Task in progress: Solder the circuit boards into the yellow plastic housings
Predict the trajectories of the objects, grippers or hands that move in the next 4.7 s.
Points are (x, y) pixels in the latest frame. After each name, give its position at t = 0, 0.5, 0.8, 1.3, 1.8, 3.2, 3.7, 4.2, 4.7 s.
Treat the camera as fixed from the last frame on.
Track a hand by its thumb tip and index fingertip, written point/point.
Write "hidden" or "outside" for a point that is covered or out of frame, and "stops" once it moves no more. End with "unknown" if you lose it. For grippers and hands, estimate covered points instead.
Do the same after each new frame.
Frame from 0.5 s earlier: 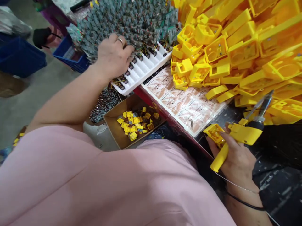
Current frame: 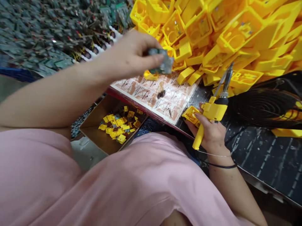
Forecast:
yellow soldering gun: (213, 112) (213, 115) (218, 115) (207, 111) (263, 151) (228, 139) (223, 139) (212, 137) (261, 143)
yellow plastic housing: (191, 115) (193, 120) (194, 121) (188, 117) (193, 120) stops
yellow plastic housing: (200, 124) (201, 125) (203, 127) (198, 125) (208, 127) stops
green circuit board with wires: (160, 62) (156, 99) (153, 105) hidden hidden hidden hidden hidden hidden
left hand: (160, 60)/(157, 62) (158, 96)/(159, 91) (156, 110)/(161, 102) (171, 110)/(173, 112) (176, 112)/(173, 115) (180, 113)/(173, 116) (182, 108)/(178, 110) (181, 108)/(175, 109) (181, 107)/(175, 109)
right hand: (187, 119)/(192, 114) (189, 126)/(195, 119) (190, 128)/(200, 116) (185, 124)/(190, 114) (251, 168)/(270, 142) (220, 144)/(247, 135) (215, 145)/(235, 141) (204, 142)/(220, 151) (239, 158)/(269, 139)

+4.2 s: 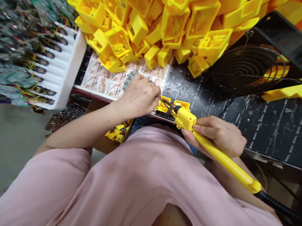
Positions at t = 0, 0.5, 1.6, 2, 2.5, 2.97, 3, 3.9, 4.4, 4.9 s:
yellow soldering gun: (186, 119) (228, 116) (192, 79) (208, 95) (211, 109) (192, 112) (191, 112) (192, 111) (201, 112) (200, 114)
yellow plastic housing: (182, 107) (182, 107) (169, 94) (168, 96) stops
left hand: (156, 96)/(153, 98) (156, 95)/(153, 98) (143, 77)/(146, 79) (143, 75)/(145, 80) (162, 88)/(161, 90) (163, 89)/(160, 90) (164, 89)/(160, 90) (161, 90)/(160, 90) stops
right hand: (181, 126)/(194, 133) (209, 137)/(233, 109) (171, 101)/(169, 91) (182, 112)/(182, 107) (201, 119)/(220, 105) (186, 119)/(197, 124) (184, 119)/(196, 124) (187, 120)/(199, 125) (195, 120)/(204, 120) (196, 122)/(206, 127)

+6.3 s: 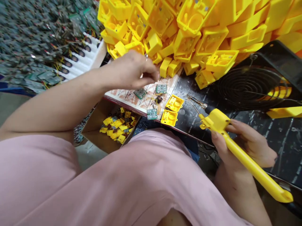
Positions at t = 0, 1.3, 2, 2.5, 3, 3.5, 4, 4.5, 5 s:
yellow soldering gun: (217, 121) (203, 125) (204, 124) (239, 128) (288, 133) (225, 113) (195, 99) (202, 115) (210, 133)
yellow plastic housing: (222, 60) (222, 60) (222, 60) (224, 61) (208, 120) (200, 120) (175, 112) stops
green circuit board with wires: (140, 93) (140, 93) (140, 93) (140, 93) (140, 93) (141, 94) (149, 93) hidden hidden
left hand: (152, 80)/(156, 83) (165, 99)/(162, 105) (166, 100)/(162, 102) (201, 72)/(207, 64) (205, 112)/(199, 109) (140, 97)/(144, 97) (156, 87)/(158, 89) (166, 100)/(167, 102) (170, 101)/(167, 104)
right hand: (206, 130)/(227, 122) (199, 134)/(210, 138) (205, 134)/(211, 137) unknown

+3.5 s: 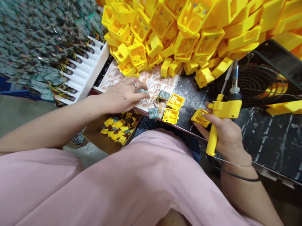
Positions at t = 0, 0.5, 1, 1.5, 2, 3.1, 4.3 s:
yellow soldering gun: (226, 109) (196, 96) (203, 112) (212, 129) (202, 128) (221, 129) (201, 134)
yellow plastic housing: (201, 117) (176, 109) stops
green circuit board with wires: (143, 93) (151, 91) hidden hidden hidden hidden (160, 83)
left hand: (142, 96)/(146, 96) (158, 85)/(160, 87) (168, 98)/(168, 100) (171, 100)/(168, 103) (172, 100)/(169, 102) (171, 100)/(170, 102) (170, 106)/(164, 108)
right hand: (197, 121)/(200, 115) (173, 117)/(177, 105) unknown

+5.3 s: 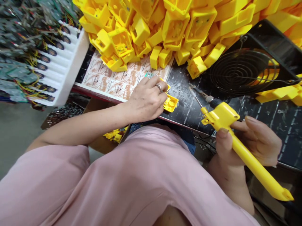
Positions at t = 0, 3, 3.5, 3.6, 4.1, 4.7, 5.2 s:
yellow soldering gun: (223, 117) (235, 103) (231, 106) (232, 107) (204, 95) (212, 96) (198, 90)
yellow plastic housing: hidden (164, 95) (164, 95) (164, 95) (166, 95) (170, 107) (170, 107)
yellow plastic housing: hidden (175, 78) (175, 78) (175, 78) (175, 78) (179, 79) (150, 98)
yellow plastic housing: hidden (186, 105) (186, 105) (186, 105) (185, 104) (192, 107) (182, 111)
right hand: (211, 124)/(254, 123) (197, 111)/(203, 105) (198, 112)/(205, 107) (196, 111)/(205, 107) (180, 111)/(185, 102) (188, 112)/(191, 102) (173, 118)/(178, 102)

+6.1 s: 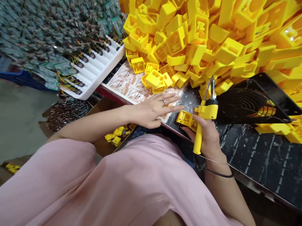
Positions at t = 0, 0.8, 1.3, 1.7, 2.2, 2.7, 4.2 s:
yellow soldering gun: (207, 112) (211, 117) (181, 99) (203, 109) (218, 128) (201, 135) (209, 132)
brown and green circuit board: hidden hidden (146, 68) (146, 107) hidden hidden (153, 112)
left hand: (160, 115)/(180, 105) (98, 40)/(103, 39) (147, 63)/(152, 60) (143, 113)/(148, 110) (153, 103)/(151, 105) (160, 109)/(161, 111) (154, 115)/(147, 110)
right hand: (185, 125)/(191, 113) (189, 124)/(197, 115) (170, 116)/(166, 106) (178, 119)/(182, 115) (210, 141)/(245, 126) (201, 143)/(219, 133) (205, 140)/(222, 133)

